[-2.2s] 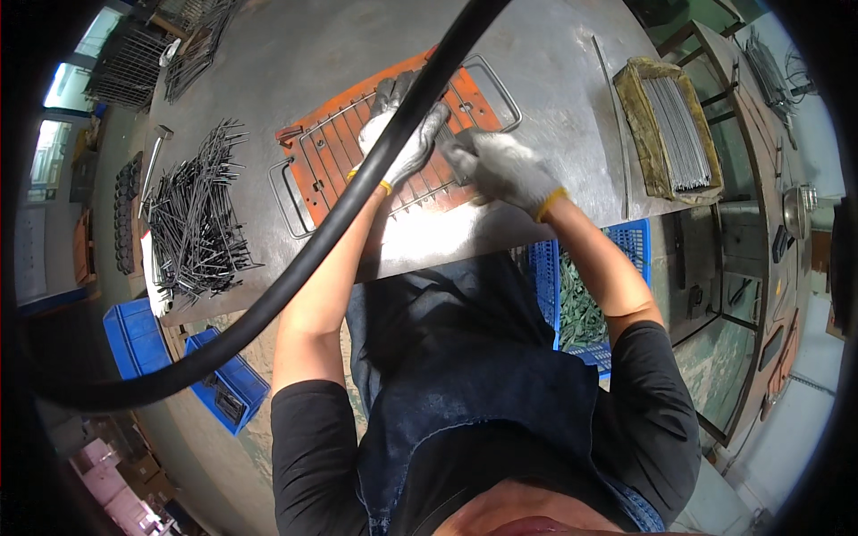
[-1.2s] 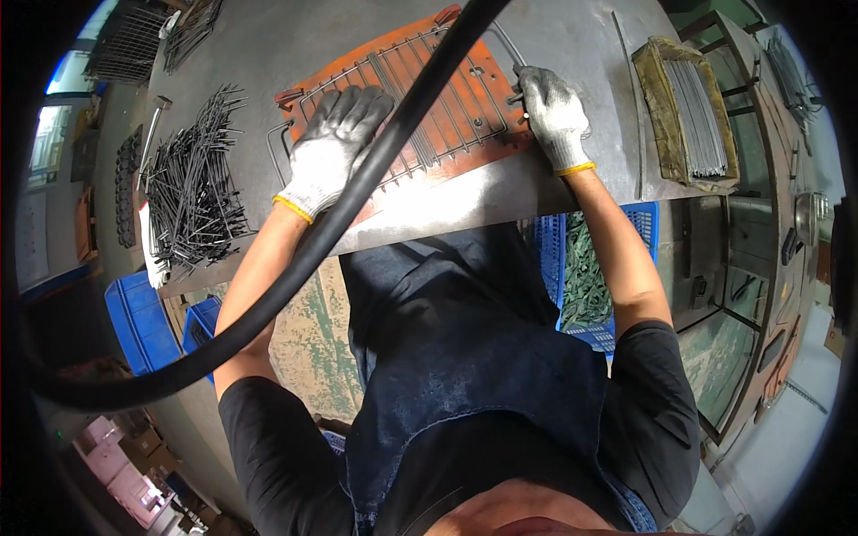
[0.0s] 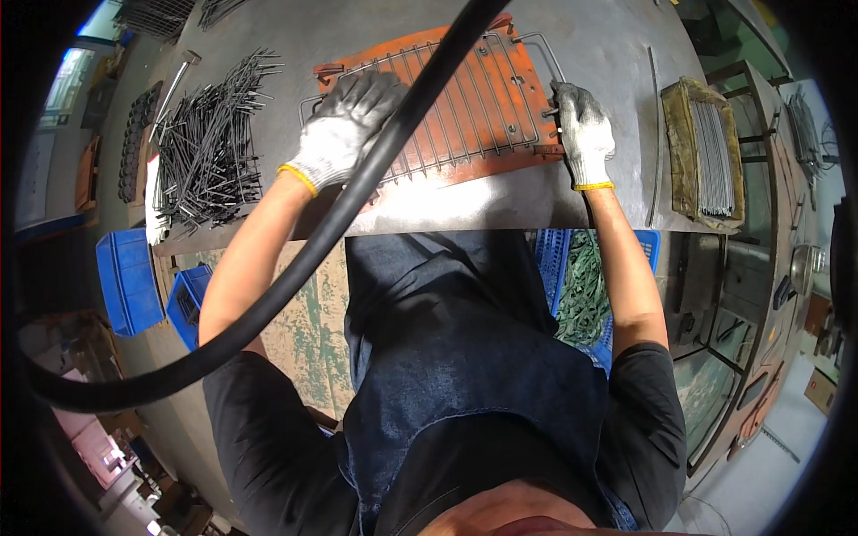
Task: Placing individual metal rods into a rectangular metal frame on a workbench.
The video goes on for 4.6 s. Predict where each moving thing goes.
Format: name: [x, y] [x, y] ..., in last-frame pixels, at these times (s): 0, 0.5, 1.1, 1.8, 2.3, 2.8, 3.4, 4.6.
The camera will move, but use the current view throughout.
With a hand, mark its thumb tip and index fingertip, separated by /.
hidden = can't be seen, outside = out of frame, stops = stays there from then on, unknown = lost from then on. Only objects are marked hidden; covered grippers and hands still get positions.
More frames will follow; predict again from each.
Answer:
metal rod with cross pins: hidden hidden hidden hidden hidden [212, 120] [507, 117] [511, 107]
left hand: [404, 132]/[407, 89] [419, 120]/[409, 79] [470, 103]/[463, 68] [491, 61]/[479, 36] [253, 111]/[241, 116] [216, 72]/[229, 86] [495, 56]/[507, 70] [511, 100]/[508, 76]
right hand: [565, 95]/[558, 86] [569, 94]/[563, 89] [567, 97]/[563, 90] [571, 94]/[565, 87] [566, 88]/[561, 86] [558, 100]/[553, 98] [521, 167]/[513, 154] [541, 141]/[560, 109]

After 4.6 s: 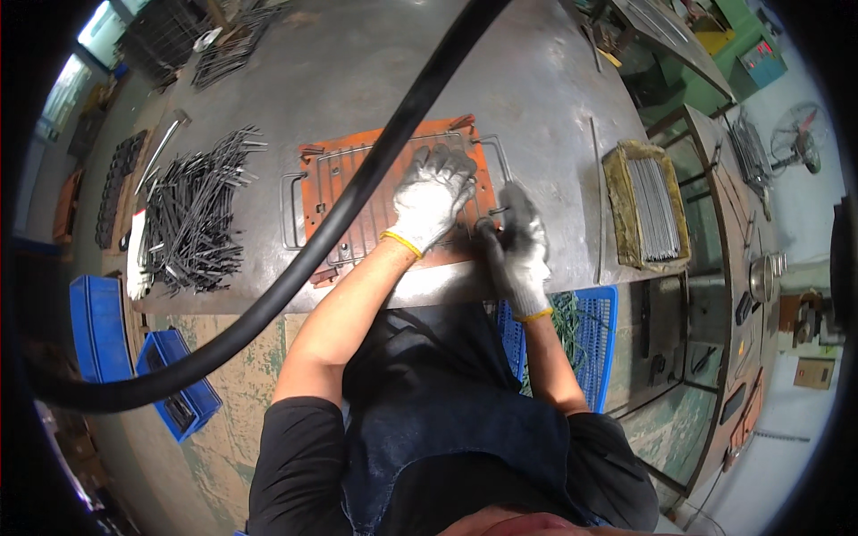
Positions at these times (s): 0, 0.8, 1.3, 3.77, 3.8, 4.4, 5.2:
orange jig with metal frame and handles: [395, 201] [395, 201] [395, 201] [393, 199] [399, 196] [417, 188] [534, 81]
bundle of straight metal rods: [389, 201] [389, 201] [389, 201] [390, 202] [396, 199] [417, 188] [535, 79]
left hand: [472, 185]/[470, 163] [222, 188]/[209, 190] [207, 171]/[193, 178] [315, 197]/[305, 171] [314, 195]/[304, 169] [336, 241]/[343, 250] [345, 198]/[338, 179]
right hand: [498, 221]/[515, 192] [519, 214]/[515, 197] [521, 215]/[519, 198] [364, 142]/[371, 143] [395, 144]/[400, 139] [549, 250]/[551, 239] [553, 216]/[558, 219]

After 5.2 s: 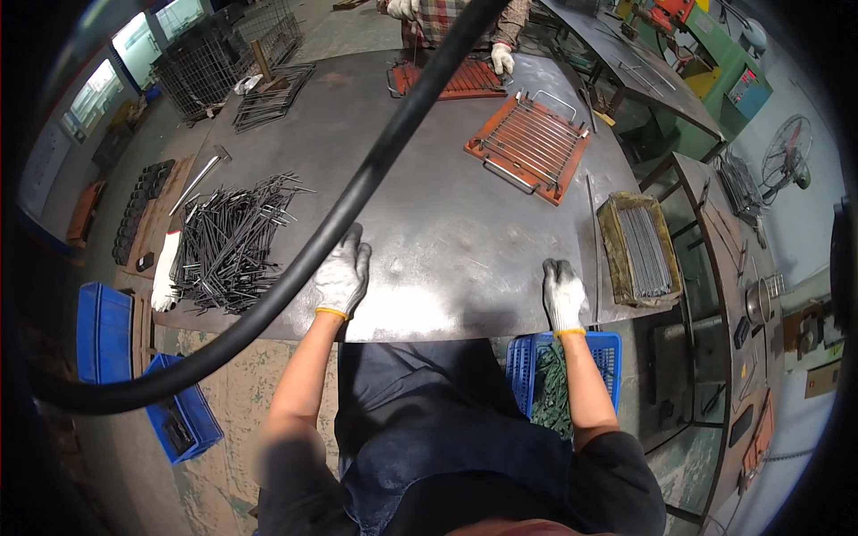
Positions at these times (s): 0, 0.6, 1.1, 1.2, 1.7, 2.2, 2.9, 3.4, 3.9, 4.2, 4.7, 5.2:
orange jig with metal frame and handles: [449, 79] [449, 79] [449, 79] [449, 79] [391, 132] [391, 154] [424, 257] stops
bundle of straight metal rods: hidden hidden hidden hidden hidden hidden hidden hidden [628, 232] [646, 232] [598, 221] [486, 283]
left hand: [365, 247]/[359, 230] [363, 246]/[357, 230] [361, 227]/[354, 214] [362, 217]/[354, 206] [372, 159]/[339, 165] [365, 194]/[342, 199] [322, 269]/[308, 252] [323, 271]/[309, 262] [328, 272]/[319, 261] [326, 276]/[317, 262] [365, 271]/[347, 250] [487, 320]/[483, 306]
right hand: [547, 262]/[553, 265] [540, 240]/[547, 246] [540, 240]/[545, 244] [540, 238]/[545, 242] [538, 235]/[543, 239] [537, 238]/[539, 237] [630, 225]/[641, 223] [633, 240]/[635, 240] [637, 236]/[638, 240] [639, 232]/[636, 241] [589, 232]/[577, 222] [481, 294]/[477, 274]

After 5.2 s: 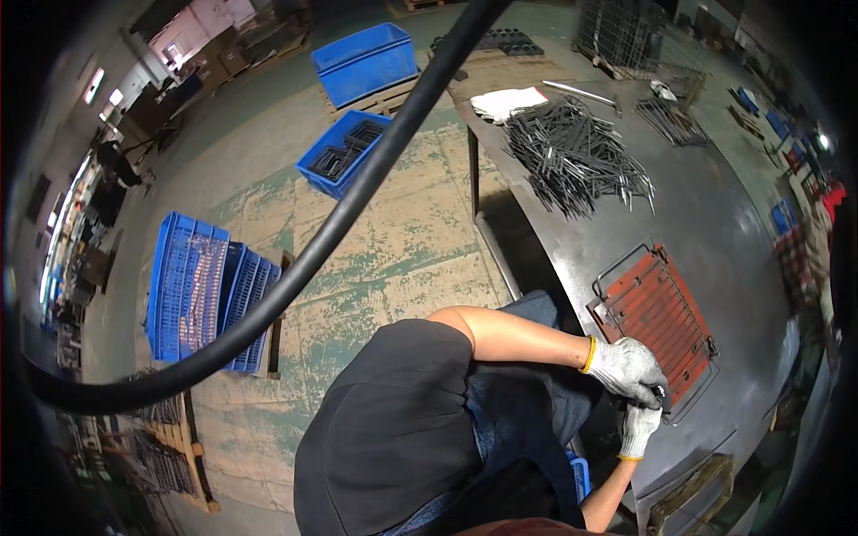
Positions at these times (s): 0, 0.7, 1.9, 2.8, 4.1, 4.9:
bundle of straight metal rods: [657, 394] [671, 365] [644, 363] [654, 343] [650, 344] [641, 324]
left hand: [653, 408]/[655, 399] [663, 377]/[670, 365] [672, 369]/[664, 379] [689, 360]/[703, 342] [663, 361]/[679, 355] [639, 329]/[662, 327]
right hand: [633, 395]/[646, 384] [649, 375]/[651, 365] [625, 387]/[625, 378] [650, 363]/[649, 355] [683, 395]/[687, 392] [690, 396]/[690, 395]

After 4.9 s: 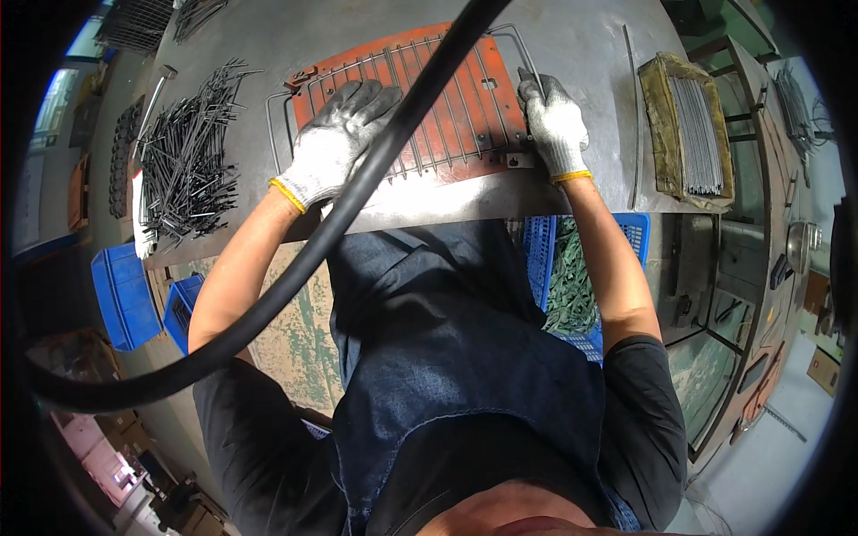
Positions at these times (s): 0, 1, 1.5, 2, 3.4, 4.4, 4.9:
left hand: [389, 141]/[402, 103] [368, 138]/[370, 95] [350, 134]/[347, 101] [121, 160]/[125, 155] [501, 80]/[494, 100] [491, 93]/[479, 72] [482, 90]/[469, 67]
right hand: [528, 83]/[530, 76] [532, 83]/[533, 78] [526, 84]/[529, 81] [535, 82]/[539, 78] [498, 136]/[497, 132] [495, 151]/[501, 145] [529, 134]/[533, 112]

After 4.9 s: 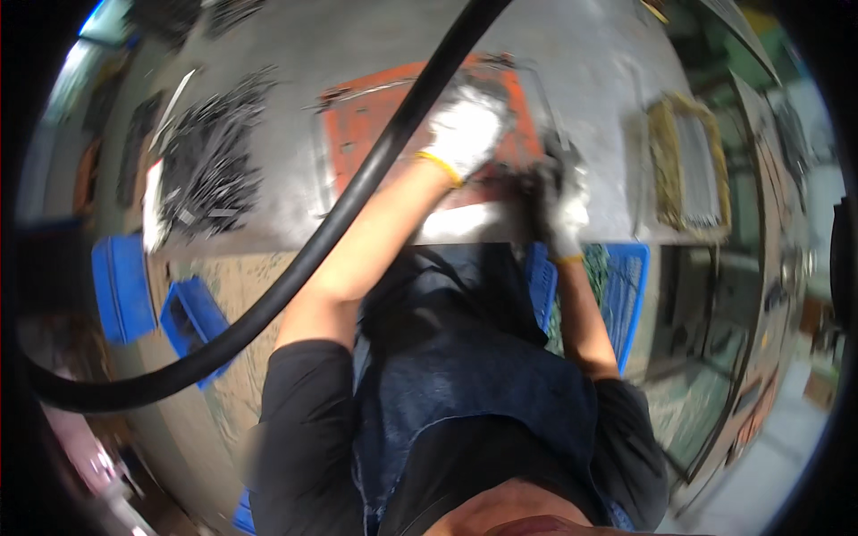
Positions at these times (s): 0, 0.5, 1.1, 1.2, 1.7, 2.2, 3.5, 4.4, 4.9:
orange jig with metal frame and handles: [432, 138] [432, 138] [432, 138] [432, 138] [432, 138] [432, 138] [432, 138] [471, 137] [556, 34]
bundle of straight metal rods: [426, 141] [426, 141] [426, 141] [426, 141] [426, 141] [426, 141] [426, 141] [472, 137] [556, 34]
metal rod with cross pins: hidden hidden hidden hidden [294, 159] [375, 156] [355, 155] hidden hidden
left hand: [509, 123]/[499, 101] [225, 120]/[211, 134] [210, 135]/[211, 138] [208, 137]/[210, 140] [254, 107]/[277, 106] [370, 131]/[385, 144] [383, 150]/[383, 129] [383, 193]/[392, 210] [488, 89]/[467, 71]
right hand: [548, 168]/[554, 148] [574, 165]/[570, 146] [573, 163]/[567, 147] [576, 161]/[570, 144] [471, 172]/[465, 154] [383, 212]/[377, 198] [380, 210]/[368, 196] [585, 189]/[582, 181] [582, 183]/[580, 172]

